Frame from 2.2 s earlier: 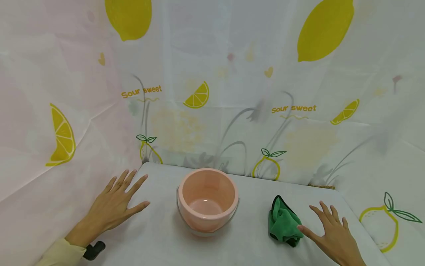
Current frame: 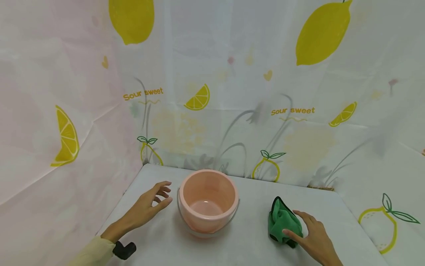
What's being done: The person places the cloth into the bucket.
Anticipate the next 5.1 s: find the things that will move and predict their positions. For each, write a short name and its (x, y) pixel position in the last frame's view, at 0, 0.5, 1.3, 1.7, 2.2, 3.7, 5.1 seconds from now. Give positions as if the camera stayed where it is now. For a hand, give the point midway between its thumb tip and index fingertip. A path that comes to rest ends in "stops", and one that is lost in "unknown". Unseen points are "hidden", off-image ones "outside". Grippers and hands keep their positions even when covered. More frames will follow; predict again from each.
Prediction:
green cloth with black trim: (284, 224) (284, 224) (284, 224) (280, 223) (279, 222) (282, 220) (284, 215)
left hand: (168, 191) (174, 191) (179, 189) stops
right hand: (286, 221) (282, 221) (277, 223) (272, 225) (270, 224) (275, 222) (275, 215)

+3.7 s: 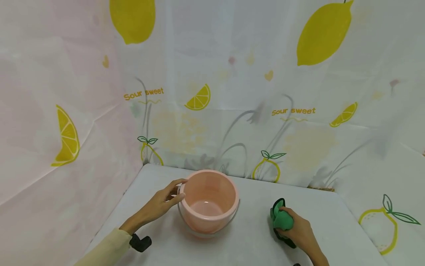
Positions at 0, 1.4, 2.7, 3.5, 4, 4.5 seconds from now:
green cloth with black trim: (282, 220) (284, 216) (277, 208) (273, 204) (272, 201) (268, 199)
right hand: (275, 222) (276, 216) (268, 208) (265, 203) (263, 200) (260, 198)

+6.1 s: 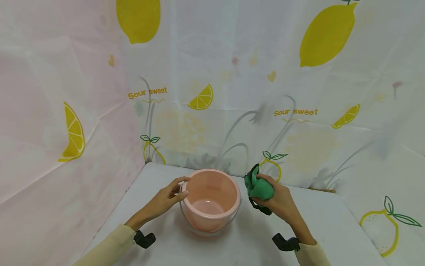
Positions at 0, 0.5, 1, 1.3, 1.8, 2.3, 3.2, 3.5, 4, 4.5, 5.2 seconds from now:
green cloth with black trim: (260, 188) (254, 185) (246, 182) (240, 181) (229, 181) (220, 183) (213, 189) (212, 190) (210, 191) stops
right hand: (251, 188) (246, 185) (238, 182) (231, 181) (221, 183) (212, 185) (204, 190) (203, 192) (202, 194) stops

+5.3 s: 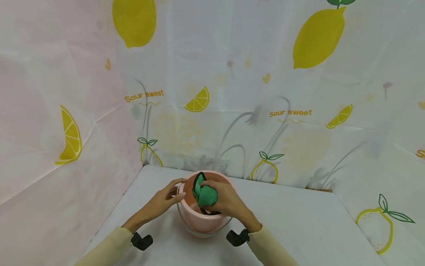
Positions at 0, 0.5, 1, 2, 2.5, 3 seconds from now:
green cloth with black trim: (205, 194) (205, 195) (204, 196) (204, 196) (202, 197) (204, 207)

